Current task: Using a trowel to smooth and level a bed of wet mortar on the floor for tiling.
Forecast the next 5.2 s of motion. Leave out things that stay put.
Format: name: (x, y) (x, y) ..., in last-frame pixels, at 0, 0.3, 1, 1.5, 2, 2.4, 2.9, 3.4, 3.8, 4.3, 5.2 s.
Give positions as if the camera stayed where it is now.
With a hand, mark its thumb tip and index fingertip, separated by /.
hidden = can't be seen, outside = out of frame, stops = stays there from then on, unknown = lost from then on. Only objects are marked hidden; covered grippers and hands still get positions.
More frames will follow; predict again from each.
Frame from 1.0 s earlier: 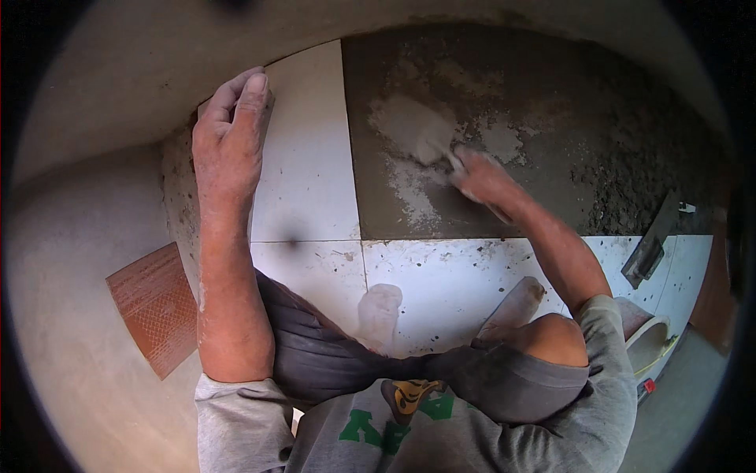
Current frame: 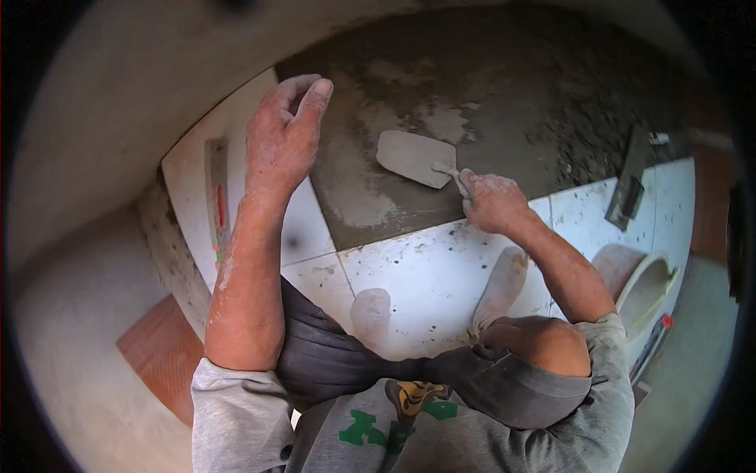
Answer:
wooden-handled mortar trowel: (430, 164) (627, 172) (624, 284) (602, 320) (629, 333) (659, 291) (464, 219) (470, 98) (490, 91) (594, 177) (615, 275)
plastic bucket with yellow handle: (633, 290) (633, 290) (636, 294) (629, 333) (628, 293) stops
left hand: (325, 82)/(312, 81) (488, 96)/(465, 89) (625, 277)/(634, 255) (628, 319)/(651, 305) (636, 216)/(628, 191) (464, 52)/(445, 50) (338, 34)/(331, 34) (309, 69)/(308, 65) (332, 85)/(324, 75) (527, 131)/(515, 109) (262, 310)/(267, 309)
right hand: (473, 198)/(471, 181) (623, 237)/(626, 231) (623, 298)/(622, 297) (601, 342)/(601, 341) (622, 356)/(617, 354) (647, 326)/(641, 318) (481, 255)/(487, 247) (483, 143)/(482, 128) (488, 121)/(490, 123) (586, 227)/(588, 217) (553, 27)/(559, 23)

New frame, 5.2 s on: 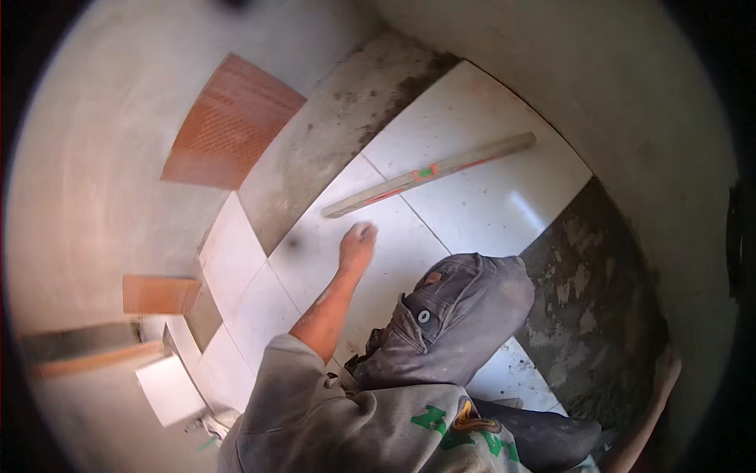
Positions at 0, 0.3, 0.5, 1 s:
wooden-handled mortar trowel: (531, 471) outside outside outside
left hand: (373, 226)/(370, 226) (329, 264)/(329, 261) (430, 232)/(420, 228) outside
right hand: (666, 349)/(668, 349) (553, 238)/(555, 236) (515, 289)/(513, 280) outside

